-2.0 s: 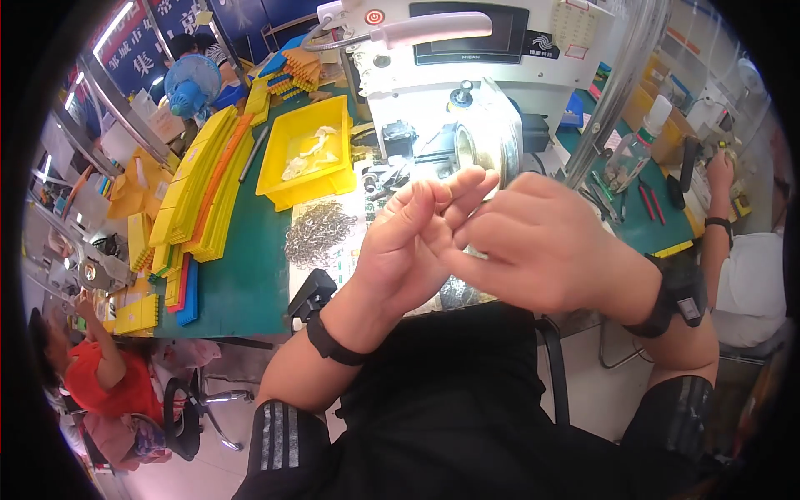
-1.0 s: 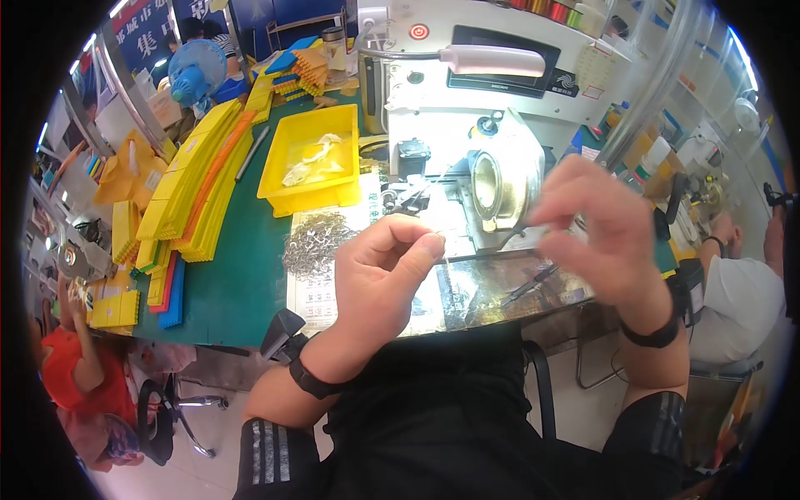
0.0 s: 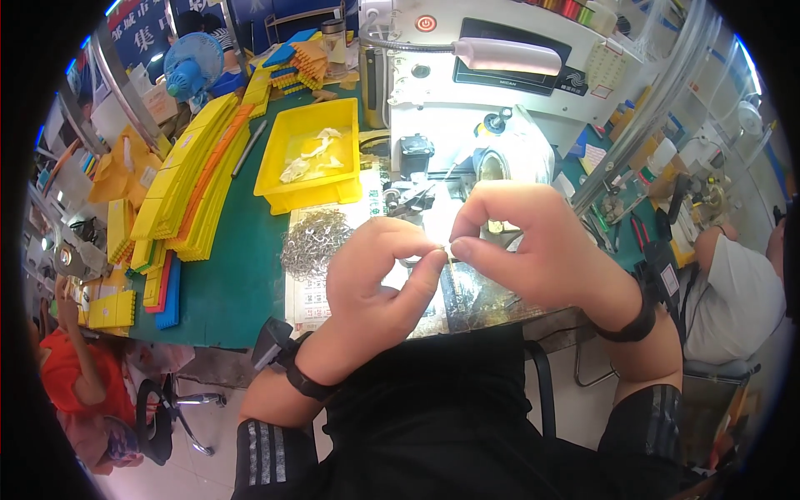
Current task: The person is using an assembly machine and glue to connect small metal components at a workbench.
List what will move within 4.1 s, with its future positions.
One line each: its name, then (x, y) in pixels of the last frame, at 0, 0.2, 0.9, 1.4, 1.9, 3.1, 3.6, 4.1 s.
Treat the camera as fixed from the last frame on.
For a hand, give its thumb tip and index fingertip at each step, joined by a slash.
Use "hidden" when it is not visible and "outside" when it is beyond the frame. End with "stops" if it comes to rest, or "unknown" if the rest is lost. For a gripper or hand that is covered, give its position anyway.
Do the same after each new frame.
small metal hook with thin line: (448, 250) (448, 250) (430, 236) (434, 237) (441, 240) (461, 246) stops
left hand: (438, 256)/(432, 252) (435, 254)/(433, 247) (421, 243)/(416, 240) (424, 242)/(422, 240) (432, 247)/(428, 244) (452, 248)/(447, 249) stops
right hand: (469, 251)/(467, 240) (473, 247)/(464, 234) (507, 205)/(509, 189) (494, 216)/(496, 205) (505, 227)/(497, 219) (482, 252)/(486, 244) (481, 246)/(485, 236) (483, 247)/(484, 234)

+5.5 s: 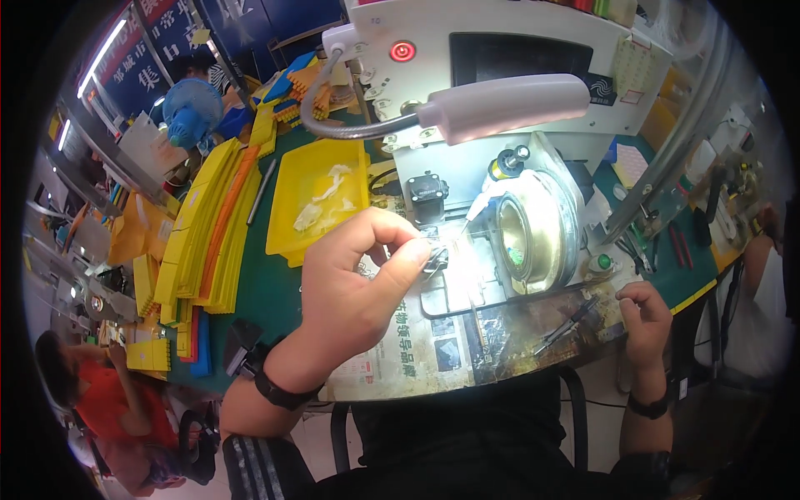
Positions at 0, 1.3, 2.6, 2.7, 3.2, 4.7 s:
small metal hook with thin line: (436, 246) (423, 278) (488, 186) (480, 194) (454, 196) (460, 202)
dark metal thread snips: (631, 254) (631, 254) (529, 191) (529, 192) (497, 194) (495, 200)
left hand: (421, 252)/(418, 250) (408, 283)/(404, 278) (473, 184)/(459, 168) (462, 201)/(451, 187) (431, 195)/(425, 191) (443, 206)/(435, 200)
right hand: (627, 301)/(625, 297) (671, 247)/(673, 244) (557, 210)/(561, 182) (561, 206)/(565, 182) (520, 205)/(537, 201) (523, 210)/(515, 184)

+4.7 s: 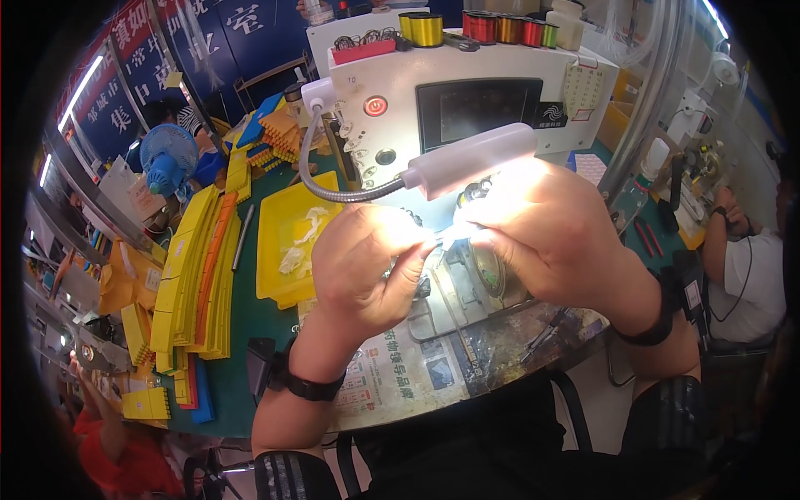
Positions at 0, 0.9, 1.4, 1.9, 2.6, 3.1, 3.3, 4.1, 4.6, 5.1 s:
small metal hook with thin line: (439, 239) (440, 239) (441, 240) (441, 241) (450, 258) (466, 298) (445, 335) hidden hidden (489, 397)
dark metal thread snips: (468, 230) (470, 229) (471, 230) (474, 226) (498, 257) (605, 253) (606, 257) stops
right hand: (493, 239)/(484, 218) (490, 241)/(492, 227) (489, 240)/(491, 226) (496, 237)/(500, 223) (498, 285)/(500, 246) (616, 266)/(618, 254) (619, 251)/(621, 237) unknown

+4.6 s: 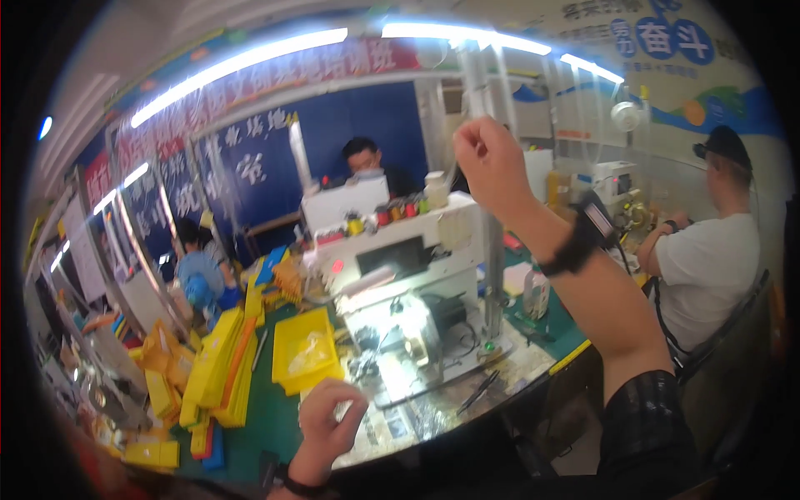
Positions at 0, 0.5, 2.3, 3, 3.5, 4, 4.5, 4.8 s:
small metal hook with thin line: hidden (393, 387) hidden (587, 367) (571, 357) hidden hidden hidden
left hand: (364, 399)/(358, 398) (389, 396)/(386, 396) (478, 411)/(474, 396) (532, 404)/(550, 366) (529, 404)/(548, 365) (506, 423)/(517, 386) (318, 429)/(312, 429) (326, 437)/(318, 429)
right hand: (462, 145)/(464, 143) (414, 373)/(410, 370) unknown

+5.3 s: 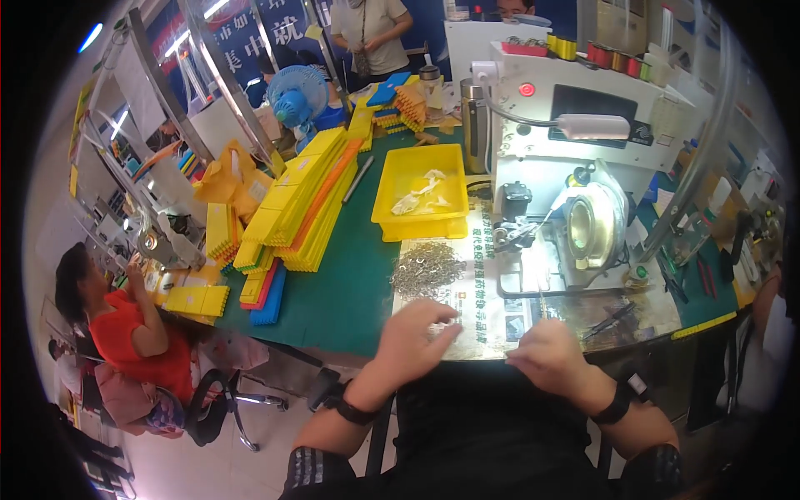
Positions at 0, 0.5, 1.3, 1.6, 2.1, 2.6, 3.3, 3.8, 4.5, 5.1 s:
left hand: (456, 326)/(453, 314) (518, 306)/(517, 305) (490, 255)/(481, 254) (496, 259)/(477, 264) (485, 266)/(476, 261) (472, 289)/(468, 261) (506, 321)/(511, 300) (574, 315)/(578, 317) (538, 313)/(541, 297) (527, 309)/(549, 336)
right hand: (511, 361)/(515, 356) (532, 304)/(542, 301) (530, 233)/(527, 232) (535, 230)/(532, 234) (527, 244)/(523, 242) (696, 222)/(689, 226) (652, 273)/(646, 282) (603, 293)/(597, 294) (623, 304)/(560, 306) (599, 336)/(530, 327)

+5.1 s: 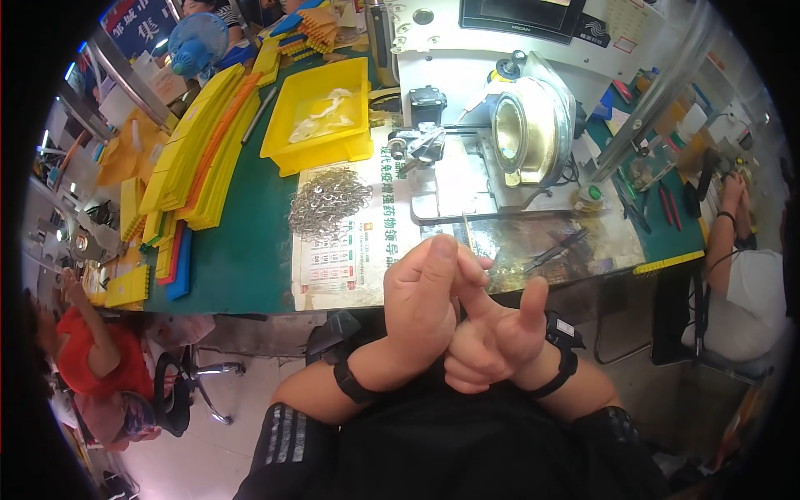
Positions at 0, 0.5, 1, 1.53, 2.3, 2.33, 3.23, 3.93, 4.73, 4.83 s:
left hand: (433, 241)/(472, 274) (447, 269)/(482, 245) (424, 259)/(451, 307) (415, 293)/(453, 271) (271, 338)/(293, 317) (258, 339)/(282, 335) (234, 344)/(268, 362) (254, 366)/(273, 388) (280, 360)/(290, 375) (280, 361)/(290, 372)
right hand: (543, 272)/(445, 263) (564, 278)/(452, 258) (543, 300)/(430, 299) (540, 299)/(431, 292) (347, 315)/(276, 352) (338, 320)/(273, 358) (315, 325)/(270, 376) (287, 338)/(268, 370) (290, 361)/(289, 362) (287, 360)/(286, 362)

